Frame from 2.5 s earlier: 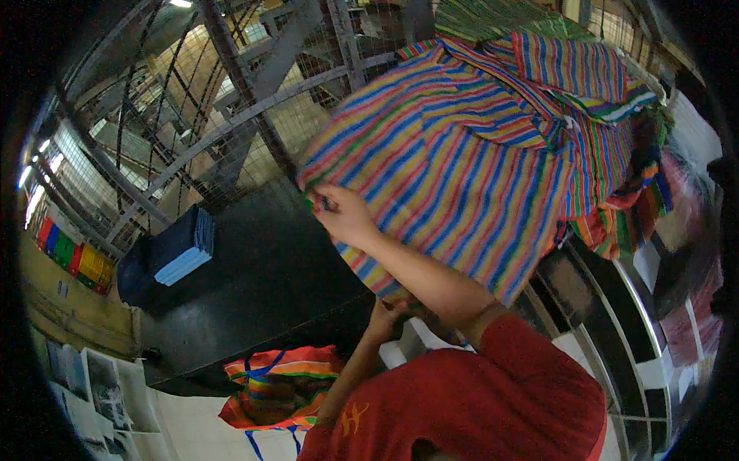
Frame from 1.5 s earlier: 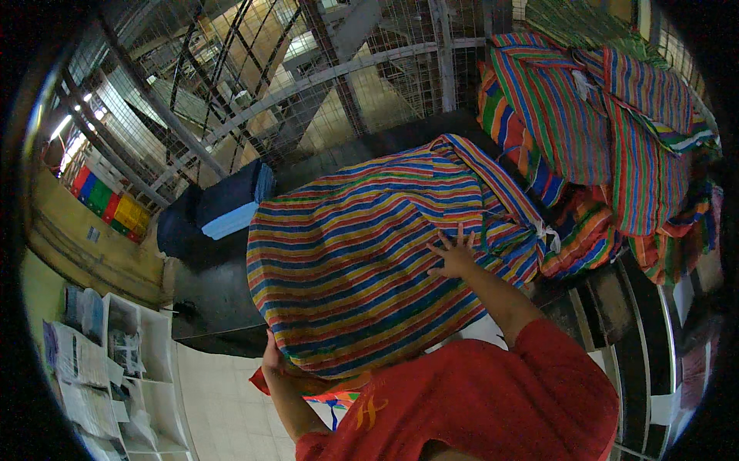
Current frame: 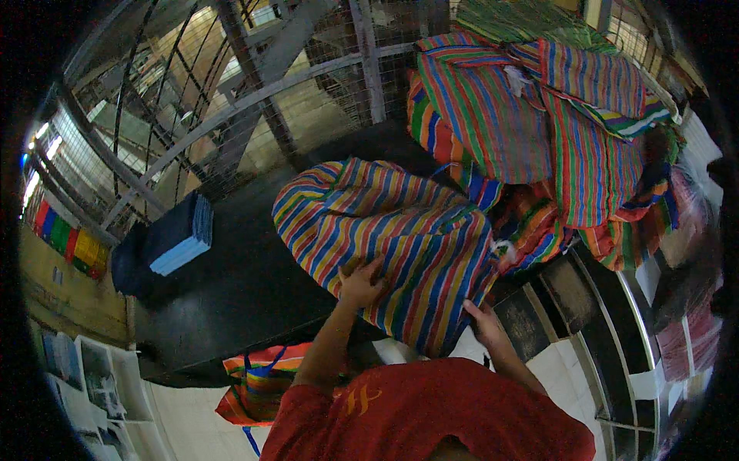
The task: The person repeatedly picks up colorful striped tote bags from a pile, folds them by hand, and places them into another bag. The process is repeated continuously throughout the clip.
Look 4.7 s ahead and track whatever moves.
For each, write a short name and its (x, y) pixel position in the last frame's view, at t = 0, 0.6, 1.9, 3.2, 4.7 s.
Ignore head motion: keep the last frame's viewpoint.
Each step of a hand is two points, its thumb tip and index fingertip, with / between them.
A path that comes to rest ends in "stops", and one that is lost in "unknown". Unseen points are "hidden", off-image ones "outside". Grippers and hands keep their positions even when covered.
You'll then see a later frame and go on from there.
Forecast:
blue, yellow and red striped tote bag: (393, 248) (365, 248) (364, 314) (241, 413) (330, 409)
orange striped bag with blue handles: (266, 386) (266, 386) (266, 386) (306, 413) (293, 423)
left hand: (384, 278)/(381, 255) (358, 300)/(355, 283) (309, 333)/(307, 321) (298, 447)/(298, 445) outside
right hand: (468, 299)/(465, 290) (409, 212)/(408, 196) (356, 297)/(312, 253) (259, 401)/(259, 383) (316, 418)/(301, 410)

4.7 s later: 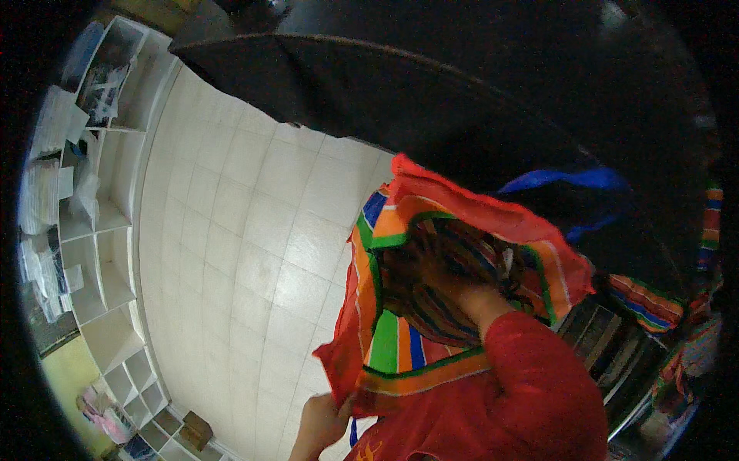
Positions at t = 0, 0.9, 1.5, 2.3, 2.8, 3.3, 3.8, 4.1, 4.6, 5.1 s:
blue, yellow and red striped tote bag: (450, 277) (432, 276) (453, 299) (453, 299) hidden hidden hidden hidden hidden hidden
green striped tote bag: hidden hidden hidden hidden hidden hidden hidden hidden (717, 229) (687, 220)
orange striped bag with blue handles: (433, 294) (445, 291) (477, 308) (542, 277) (597, 287) stops
left hand: (358, 396)/(349, 404) (332, 371)/(324, 376) (399, 320)/(389, 321) (453, 319)/(428, 321) (651, 359)/(649, 338) (680, 349)/(679, 330) (701, 340)/(705, 323) unknown
right hand: (411, 268)/(403, 244) (458, 272)/(462, 254) (569, 303)/(582, 288) (607, 308)/(620, 288) unknown

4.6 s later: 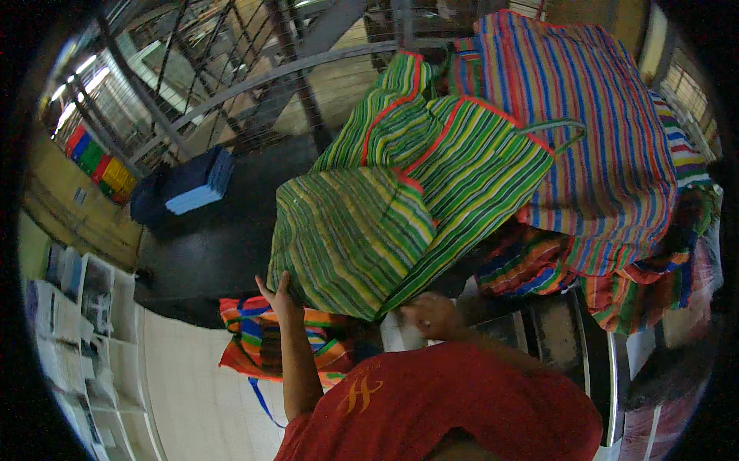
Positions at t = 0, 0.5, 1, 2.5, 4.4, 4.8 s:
green striped tote bag: (398, 196) (326, 252) (349, 234) (357, 285) (303, 332) (298, 355)
left hand: (288, 272)/(264, 271) (255, 324)/(261, 319) (381, 247)/(364, 200) (355, 264)/(375, 268) (265, 342)/(256, 326) (276, 358)/(253, 340)
right hand: (416, 319)/(407, 306) (351, 279)/(352, 258) (384, 304)/(380, 301) (314, 259)/(334, 250) (281, 320)/(279, 290) (289, 344)/(286, 313)

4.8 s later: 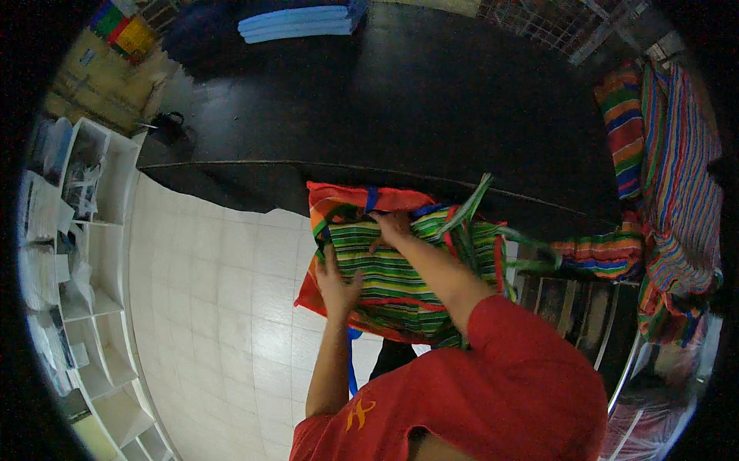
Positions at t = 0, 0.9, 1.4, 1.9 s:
green striped tote bag: (398, 277) (387, 258) (397, 261) (395, 265)
orange striped bag with blue handles: (381, 271) (381, 271) (381, 271) (397, 277)
left hand: (366, 277)/(334, 247) (438, 291)/(405, 235) (439, 286)/(411, 243) (424, 303)/(414, 263)
right hand: (374, 256)/(372, 213) (422, 299)/(434, 269) (481, 279)/(481, 264) (489, 253)/(487, 223)

